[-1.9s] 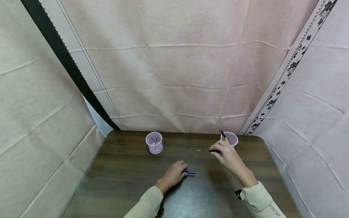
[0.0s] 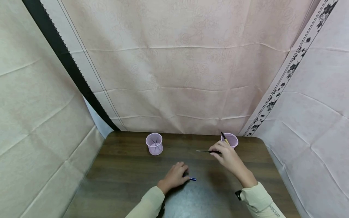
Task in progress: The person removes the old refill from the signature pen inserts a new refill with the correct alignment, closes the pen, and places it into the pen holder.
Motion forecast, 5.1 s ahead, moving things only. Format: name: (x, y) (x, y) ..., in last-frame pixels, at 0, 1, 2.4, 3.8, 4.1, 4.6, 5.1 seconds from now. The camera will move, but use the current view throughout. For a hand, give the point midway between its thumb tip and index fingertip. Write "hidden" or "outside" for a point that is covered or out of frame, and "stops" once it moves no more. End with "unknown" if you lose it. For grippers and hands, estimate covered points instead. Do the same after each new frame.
left hand: (187, 176) (187, 158) (199, 152) (197, 152) (195, 152) (193, 151) (191, 151)

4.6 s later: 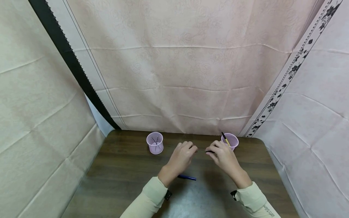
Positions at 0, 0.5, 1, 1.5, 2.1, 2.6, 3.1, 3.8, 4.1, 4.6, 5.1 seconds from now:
thin pen refill: (201, 151) (200, 151) (199, 151) (197, 150) (194, 151) (195, 153) (194, 153) (192, 155) (191, 158) (190, 161) (190, 161)
left hand: (194, 151) (192, 151) (190, 151) (187, 150) (186, 152) (189, 154) (187, 154) (187, 156) (186, 158) (185, 161) (185, 161)

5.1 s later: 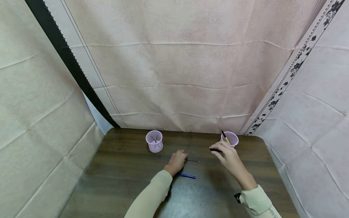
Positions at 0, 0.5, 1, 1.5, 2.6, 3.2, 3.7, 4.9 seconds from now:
left hand: (184, 160) (185, 161) (182, 158) (180, 156) (172, 148) (164, 143) (157, 138) (157, 135)

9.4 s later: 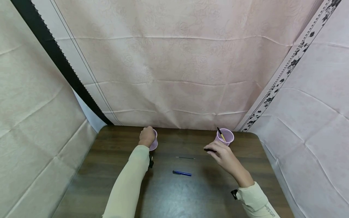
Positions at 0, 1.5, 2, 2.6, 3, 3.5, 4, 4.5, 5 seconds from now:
black pen grip section: (210, 150) (212, 150) (213, 149) (211, 147) (212, 145) (213, 141) (213, 139) (212, 137) (209, 138)
thin pen refill: hidden hidden (152, 127) (155, 126) (160, 127) (164, 129) (173, 132) (183, 134) (191, 136)
left hand: (152, 134) (149, 131) (152, 129) (159, 123) (162, 125) (167, 128) (176, 131) (181, 134) (188, 137)
right hand: (204, 151) (206, 151) (207, 150) (207, 148) (206, 145) (208, 143) (209, 139) (207, 136) (204, 137)

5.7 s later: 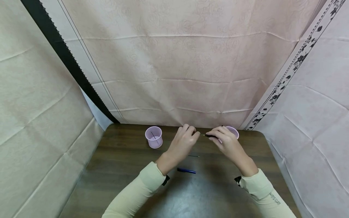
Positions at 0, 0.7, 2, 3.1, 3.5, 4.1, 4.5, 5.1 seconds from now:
left hand: (195, 134) (197, 135) (196, 138) (190, 137) (192, 138) (196, 138) (198, 137) (187, 134)

